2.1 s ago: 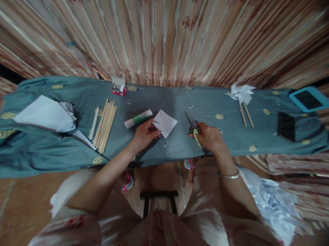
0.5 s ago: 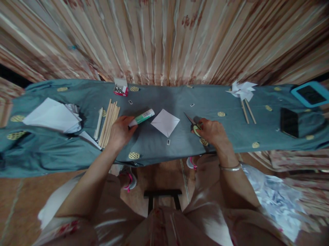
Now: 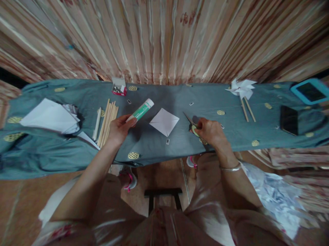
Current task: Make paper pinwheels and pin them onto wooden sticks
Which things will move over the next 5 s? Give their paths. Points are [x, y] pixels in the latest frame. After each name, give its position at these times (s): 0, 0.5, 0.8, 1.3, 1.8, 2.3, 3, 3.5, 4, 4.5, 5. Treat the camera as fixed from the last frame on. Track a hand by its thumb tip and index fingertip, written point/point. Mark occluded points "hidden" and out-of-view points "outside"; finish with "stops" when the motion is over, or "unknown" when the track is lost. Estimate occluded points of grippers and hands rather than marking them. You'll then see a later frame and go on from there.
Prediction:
white slit paper square: [164, 122] [164, 122] [164, 122] [164, 122] [164, 122] [160, 116] stops
green and white glue stick: [140, 112] [167, 124] [174, 123] [184, 112] [185, 113] [175, 113] [172, 111] [168, 112] [167, 113] [170, 113] [169, 111]
white glue stick cap: [130, 120] [156, 134] [163, 134] [144, 121] [142, 120] stops
left hand: [137, 119]/[136, 119] [161, 132]/[161, 133] [167, 131]/[168, 135] [148, 124]/[149, 117] [149, 122]/[153, 109] [169, 142]/[171, 130] stops
right hand: [194, 129]/[198, 128] [178, 132]/[174, 126] [171, 131]/[168, 130] [181, 119]/[181, 120] [181, 114]/[179, 117] [167, 119]/[171, 117] [166, 118]/[172, 119] [163, 119]/[169, 121] [163, 121]/[170, 122] [165, 121]/[172, 122] [164, 118]/[170, 119]

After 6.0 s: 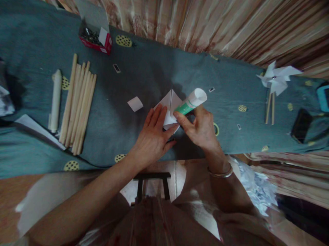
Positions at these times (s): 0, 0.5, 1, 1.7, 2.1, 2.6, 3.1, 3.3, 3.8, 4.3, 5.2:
white slit paper square: [170, 109] [170, 109] [170, 109] [188, 123] [188, 123] [188, 123] [188, 123] [188, 123] [188, 123] [175, 116] [178, 117]
green and white glue stick: [190, 103] [189, 100] [186, 104] [218, 101] [212, 106] [190, 109] [187, 111] [185, 112] [176, 114] [131, 97] [134, 99]
white glue stick cap: [135, 104] [135, 104] [135, 104] [136, 103] [155, 112] [159, 113] [161, 114] [162, 117] [155, 120] [114, 106] [118, 108]
left hand: [172, 140]/[179, 125] [172, 140]/[178, 125] [173, 140]/[179, 125] [144, 109]/[139, 87] [157, 116]/[158, 105] [162, 119]/[162, 106] [162, 121]/[161, 107] [162, 122]/[162, 107] [162, 123]/[160, 109] [125, 104]/[119, 92] [166, 131]/[166, 130]
right hand: [174, 113]/[183, 115] [174, 109]/[181, 109] [171, 112]/[178, 112] [224, 94]/[206, 100] [214, 100]/[197, 103] [201, 109]/[190, 109] [195, 110]/[185, 110] [191, 111]/[180, 111] [178, 113]/[170, 112] [180, 117]/[176, 115] [183, 133]/[176, 127]

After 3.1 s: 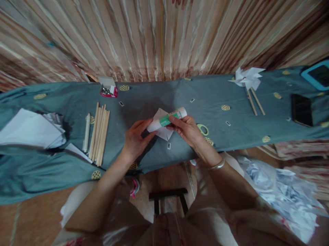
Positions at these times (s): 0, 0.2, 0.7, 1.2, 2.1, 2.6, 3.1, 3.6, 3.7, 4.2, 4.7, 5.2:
green and white glue stick: [168, 120] [166, 121] [160, 123] [132, 119] stops
white glue stick cap: [153, 126] [153, 128] [147, 130] [122, 127] stops
left hand: [155, 131]/[153, 121] [155, 132]/[154, 121] [154, 132]/[153, 123] [129, 125]/[125, 118] [161, 139]/[162, 138] [156, 141]/[159, 139] [162, 147]/[164, 146] [161, 148]/[166, 144] [161, 148]/[166, 145] stops
right hand: [170, 118]/[169, 120] [167, 119]/[165, 121] [159, 121]/[159, 123] [169, 126]/[167, 125] [176, 138]/[169, 134] [179, 134]/[176, 130] [172, 145]/[169, 142] [167, 141]/[168, 142] [167, 141]/[168, 142] [167, 142]/[169, 141] [168, 141]/[168, 139] [172, 142]/[163, 139]

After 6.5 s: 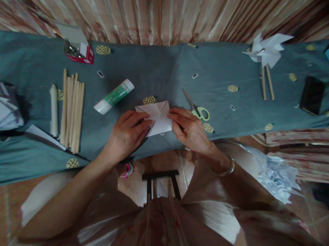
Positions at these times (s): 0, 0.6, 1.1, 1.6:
left hand: [149, 128]/[153, 124] [156, 134]/[158, 131] [152, 133]/[154, 132] [152, 136]/[155, 134]
right hand: [174, 121]/[165, 118] [174, 123]/[164, 119] [176, 129]/[166, 125] [165, 129]/[164, 130]

